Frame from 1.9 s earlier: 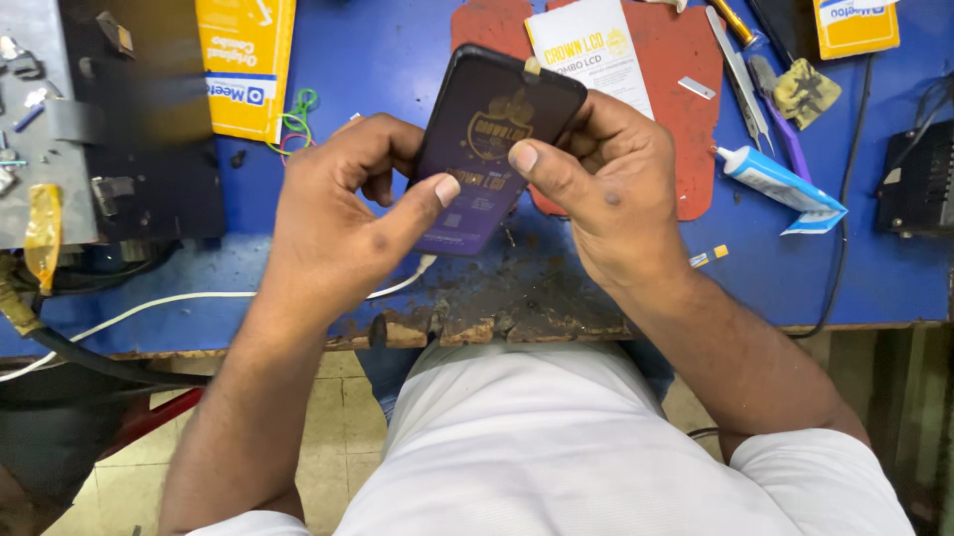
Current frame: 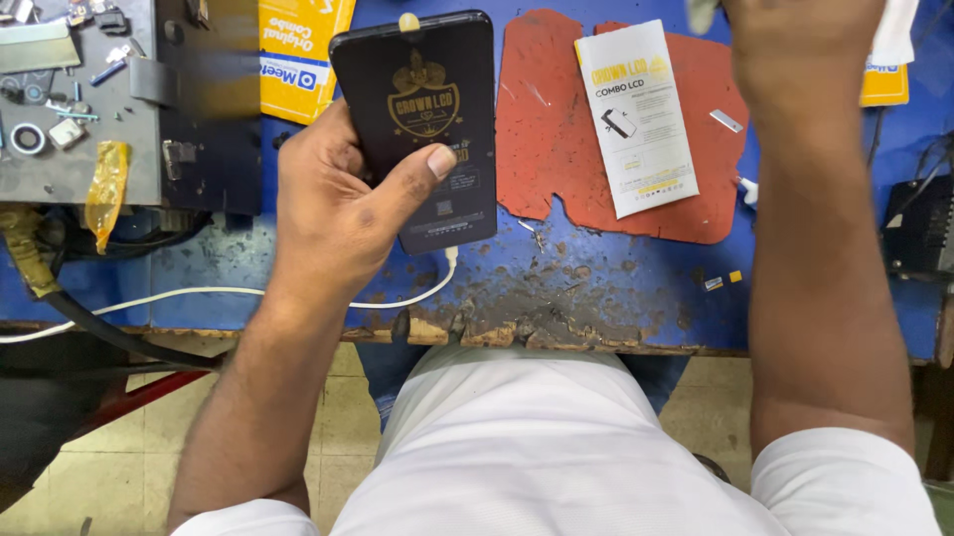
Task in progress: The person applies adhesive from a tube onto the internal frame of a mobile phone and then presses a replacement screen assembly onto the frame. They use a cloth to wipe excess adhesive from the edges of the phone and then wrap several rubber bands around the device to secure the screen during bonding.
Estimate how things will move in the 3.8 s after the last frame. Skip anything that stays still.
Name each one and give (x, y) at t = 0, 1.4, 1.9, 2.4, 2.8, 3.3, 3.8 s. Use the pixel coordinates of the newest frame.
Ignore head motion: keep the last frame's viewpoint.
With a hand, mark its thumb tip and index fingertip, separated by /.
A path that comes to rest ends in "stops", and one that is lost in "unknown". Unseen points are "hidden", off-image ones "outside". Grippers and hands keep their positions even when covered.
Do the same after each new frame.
black smartphone: (423, 131) (389, 111) (359, 109) (374, 118) (389, 121) (404, 131) (505, 135)
small white wiping cloth: (699, 15) (486, 195) (528, 186) (534, 144) (523, 165) (524, 163) hidden
white charging cable: (224, 290) (228, 297) (199, 303) (203, 302) (217, 301) (231, 301) (257, 297)
white Crown LCD leaflet: (637, 119) (637, 119) (637, 119) (637, 119) (654, 100) (606, 90) (606, 90)
left hand: (446, 156)/(432, 119) (412, 124)/(392, 101) (363, 110)/(345, 94) (366, 118)/(364, 98) (384, 121)/(385, 102) (402, 132)/(406, 108) (503, 146)/(509, 114)
right hand: outside (480, 177)/(486, 184) (532, 172)/(531, 174) (555, 135)/(562, 113) (544, 144)/(545, 117) (522, 238)/(526, 164) (534, 200)/(522, 153)

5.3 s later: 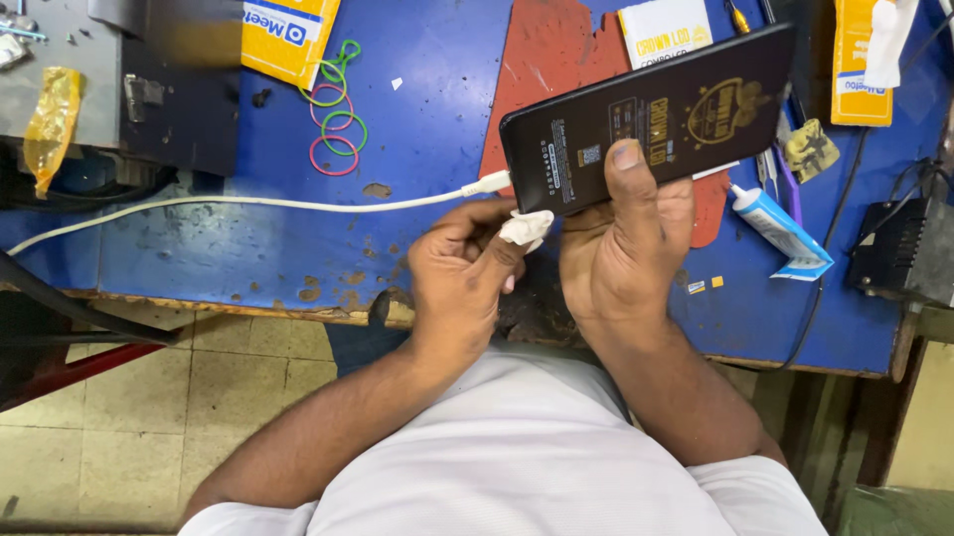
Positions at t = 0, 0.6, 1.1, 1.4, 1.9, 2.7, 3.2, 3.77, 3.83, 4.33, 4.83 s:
black smartphone: (648, 122) (643, 159) (639, 168) (621, 147) (613, 143) (607, 152) (602, 158) (583, 179) (585, 166) (593, 158) (549, 214)
small white wiping cloth: (525, 229) (503, 243) (509, 241) (495, 253) (515, 249) (478, 235) (456, 222) (403, 189) (392, 188) (440, 227) (480, 193)
white charging cable: (246, 201) (222, 190) (223, 192) (227, 207) (229, 226) (230, 222) (225, 236) (192, 258) (188, 256) (214, 256) (202, 241)
left hand: (519, 223)/(523, 211) (495, 231)/(511, 247) (501, 235)/(495, 252) (468, 244)/(461, 221) (508, 232)/(455, 141) (458, 208)/(454, 176) (455, 194)/(449, 199) (410, 151)/(403, 164) (398, 150)/(392, 161) (446, 221)/(447, 221) (474, 184)/(460, 195)
right hand: (625, 151)/(624, 126) (596, 190)/(595, 179) (591, 197)/(596, 181) (587, 181)/(593, 157) (581, 178)/(589, 144) (578, 188)/(585, 166) (567, 198)/(581, 163) (546, 235)/(557, 215) (553, 219)/(569, 192) (548, 211)/(562, 182) (501, 262)/(496, 216)

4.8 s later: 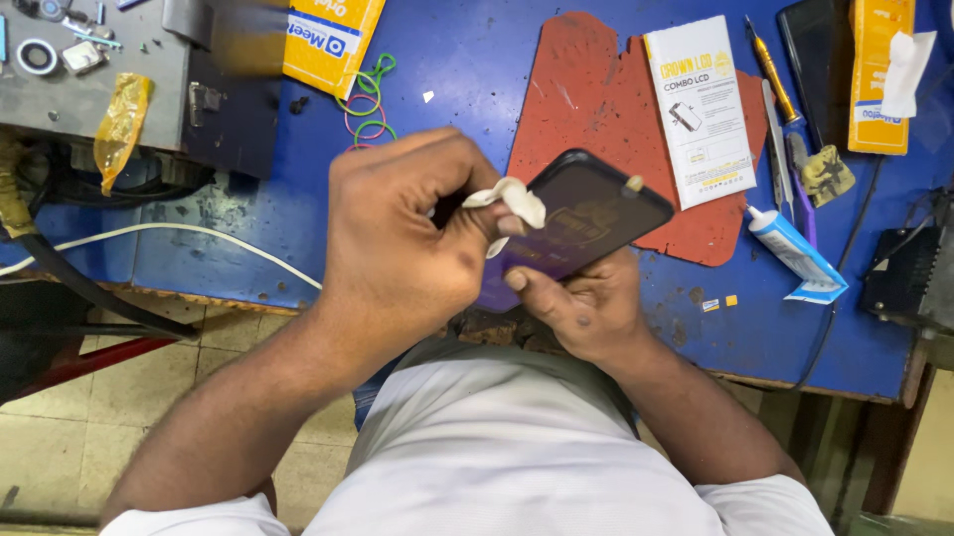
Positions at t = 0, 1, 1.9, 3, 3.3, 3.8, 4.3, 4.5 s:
black smartphone: (566, 228) (536, 221) (670, 168) (554, 234) (554, 234) (550, 209) (548, 222) (547, 225)
small white wiping cloth: (510, 205) (537, 22) (554, 113) stops
white charging cable: (231, 240) (307, 303) (351, 262) (257, 264) (257, 263) (259, 270) (235, 278) (235, 280)
small white tube cap: hidden hidden (486, 73) (494, 109) stops
left hand: (501, 197)/(489, 206) outside (490, 85)/(521, 74) (566, 206)/(569, 167) (562, 206)/(567, 166) (550, 177)/(556, 130) (539, 192)/(547, 153) (538, 195)/(546, 156)
right hand: (518, 272)/(514, 228) (517, 260)/(518, 209) (642, 199)/(651, 169) (533, 272)/(528, 232) (531, 271)/(527, 220) (595, 190)/(601, 162) (592, 204)/(604, 173) (588, 205)/(600, 174)

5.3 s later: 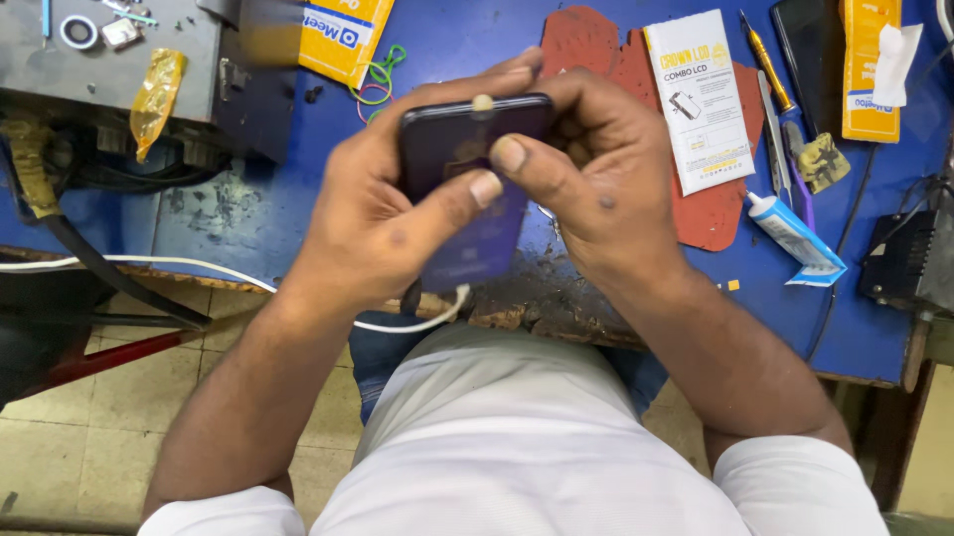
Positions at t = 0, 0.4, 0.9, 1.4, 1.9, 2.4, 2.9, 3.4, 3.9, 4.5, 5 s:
black smartphone: (471, 191) (174, 220) (289, 240) (380, 250) (140, 203) (158, 191) (306, 244) (445, 246) (417, 213) (343, 177) (318, 178)
white charging cable: (216, 268) (219, 353) (72, 285) (84, 302) outside (269, 330) (52, 334) (138, 294) (152, 295) (166, 279) (167, 272)
green rubber band: (388, 63) (388, 63) (405, 25) (502, 121) (289, 193) (308, 217) (394, 220) (483, 203) (424, 196) (369, 169) (337, 173)
left hand: (493, 186)/(495, 98) (199, 194)/(142, 117) (302, 216)/(293, 154) (400, 240)/(399, 182) (133, 193)/(50, 149) outside/(2, 105) (328, 224)/(233, 120) (460, 247)/(434, 124) (438, 211)/(351, 55) (319, 182)/(255, 46) (287, 179)/(202, 52)
right hand: (505, 151)/(512, 131) (409, 71)/(401, 48) (422, 24)/(424, 15) (552, 132)/(527, 106) (484, 311)/(485, 286) (725, 270)/(698, 330) (477, 302)/(437, 197) (525, 193)/(486, 114) (454, 252)/(490, 166) (514, 256)/(548, 236) (524, 263)/(537, 242)

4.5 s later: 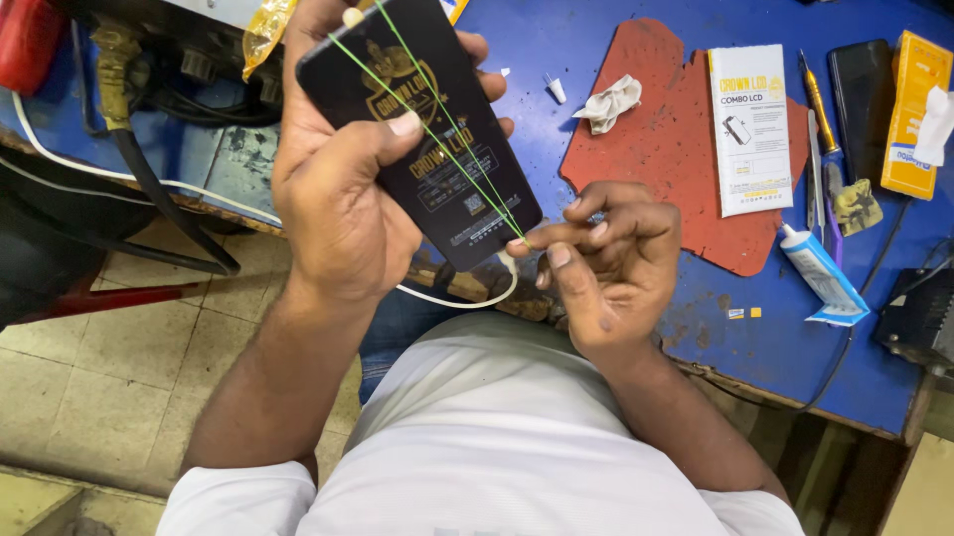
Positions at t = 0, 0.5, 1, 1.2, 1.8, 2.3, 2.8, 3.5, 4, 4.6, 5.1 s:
black smartphone: (422, 131) (396, 128) (320, 146) (297, 176) (377, 216) (452, 249) (494, 160) (436, 201) (346, 177) (375, 122) (323, 185)
white charging cable: (231, 203) (233, 196) (151, 182) (98, 177) (157, 194) (192, 214) (185, 221) (178, 216) (163, 220) (196, 221) (176, 213)
green rubber band: (440, 131) (411, 128) (340, 146) (316, 181) (385, 211) (461, 246) (487, 154) (434, 198) (355, 160) (358, 118) (325, 180)
pink rubber band: (432, 120) (432, 120) (432, 120) (432, 120) (443, 108) (566, 144) (513, 142) (445, 193) (376, 202) (407, 169) (355, 227)
left hand: (404, 130)/outside (373, 120)/outside (326, 119)/(283, 10) (310, 157)/(287, 77) (399, 196)/(414, 125) (480, 250)/(479, 133) (533, 228)/(401, 74) (427, 253)/(470, 167) (342, 157)/(391, 88) (431, 175)/(320, 70) (350, 230)/(344, 73)
right hand: (563, 243)/(603, 227) (572, 252)/(591, 232) (568, 184)/(568, 162) (496, 150)/(492, 124) (482, 115)/(485, 113) (568, 195)/(564, 106) (500, 150)/(515, 92) (533, 224)/(518, 196) (443, 261)/(424, 208) (448, 235)/(464, 187) (450, 274)/(480, 262)

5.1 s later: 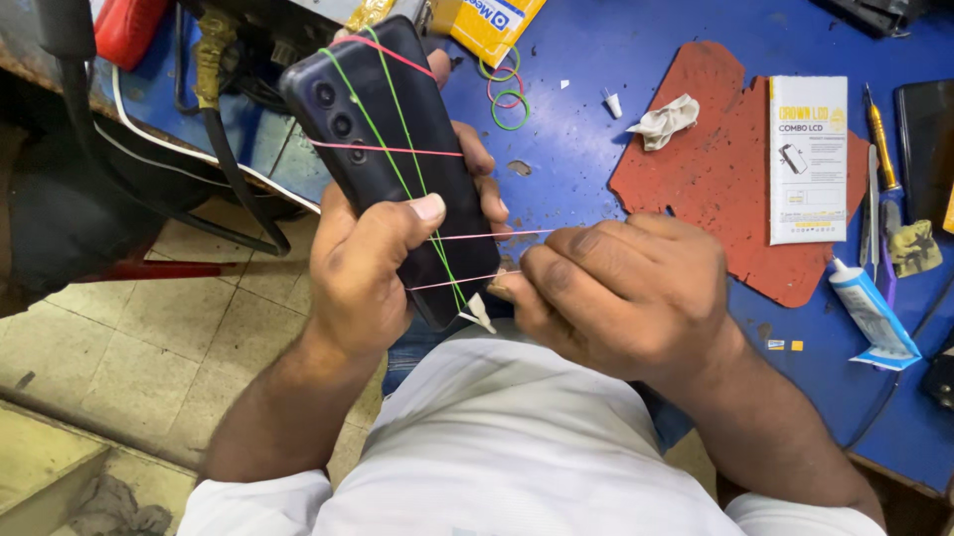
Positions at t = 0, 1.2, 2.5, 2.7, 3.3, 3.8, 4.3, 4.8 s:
black smartphone: (400, 171) (409, 184) (526, 222) (542, 211) (625, 242) (516, 117) (542, 187) (492, 142)
white charging cable: (268, 182) (275, 157) (276, 201) (287, 208) (338, 219) (327, 207) (334, 215) (318, 210)
green rubber band: (402, 167) (419, 177) (537, 213) (555, 204) (632, 238) (530, 106) (553, 182) (505, 148)
pink rubber band: (440, 208) (412, 185) (506, 228) (518, 244) (597, 245) (510, 130) (546, 197) (512, 156)
green rubber band: (510, 110) (510, 110) (698, 194) (709, 180) (700, 228) (543, 169) (575, 157) (594, 149)
left hand: (423, 215)/(431, 71) (449, 257)/(428, 102) (550, 238)/(560, 176) (561, 240)/(580, 153) (645, 288)/(687, 150) (570, 143)/(504, 31) (575, 178)/(590, 99) (526, 117)/(515, 52)
right hand: (505, 269)/(537, 260) (521, 147)/(524, 115) (699, 188)/(693, 187) (701, 214)/(699, 147) (688, 257)/(696, 209) (519, 305)/(542, 253) (568, 266)/(605, 234) (672, 284)/(729, 284)

